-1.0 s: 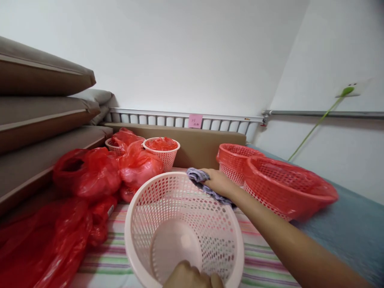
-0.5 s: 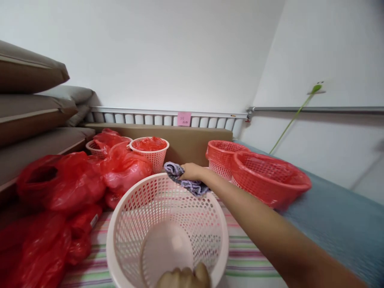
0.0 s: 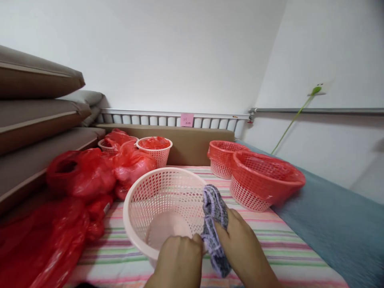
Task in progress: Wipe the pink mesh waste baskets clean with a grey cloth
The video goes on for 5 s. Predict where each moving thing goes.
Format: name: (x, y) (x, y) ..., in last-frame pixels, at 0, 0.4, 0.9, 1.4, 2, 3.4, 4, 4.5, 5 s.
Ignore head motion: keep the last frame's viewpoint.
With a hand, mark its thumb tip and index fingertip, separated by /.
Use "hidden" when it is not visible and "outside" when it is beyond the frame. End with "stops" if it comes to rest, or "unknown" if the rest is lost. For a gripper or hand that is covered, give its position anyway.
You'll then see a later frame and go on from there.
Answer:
light pink mesh waste basket: (168, 213) (171, 222) (174, 219) (174, 210) (174, 205) (169, 211) (161, 214) (158, 206) (158, 213)
grey cloth with purple trim: (215, 226) (219, 216) (184, 252) (169, 260) (152, 253) (189, 244) (188, 235) (155, 252) (176, 240)
left hand: (192, 252)/(197, 252) (150, 239)/(147, 228) (148, 227)/(143, 238) (149, 228)/(145, 232) (150, 224)/(151, 233) (146, 216)/(139, 229) (130, 212)/(124, 222) (144, 235)/(142, 241) (133, 221)/(127, 235)
right hand: (218, 215)/(213, 207) (220, 206)/(217, 202) (187, 265)/(183, 234) (193, 261)/(174, 238) (171, 248)/(160, 235) (194, 242)/(183, 236) (197, 231)/(183, 221) (170, 243)/(154, 240) (183, 238)/(170, 230)

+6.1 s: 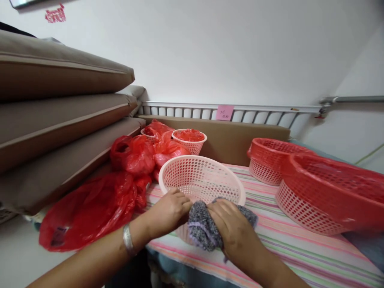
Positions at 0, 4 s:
light pink mesh waste basket: (201, 190) (232, 237)
grey cloth with purple trim: (207, 225) (263, 226)
left hand: (192, 214)/(187, 212) (225, 242)/(217, 219)
right hand: (219, 222)/(202, 213) (267, 218)/(267, 210)

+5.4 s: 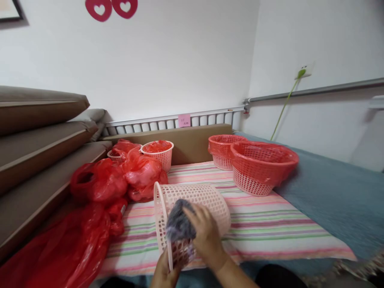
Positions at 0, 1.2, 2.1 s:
grey cloth with purple trim: (181, 223) (210, 203) (214, 202)
right hand: (196, 224)/(185, 204) (223, 210)/(216, 195) (223, 209)/(216, 194)

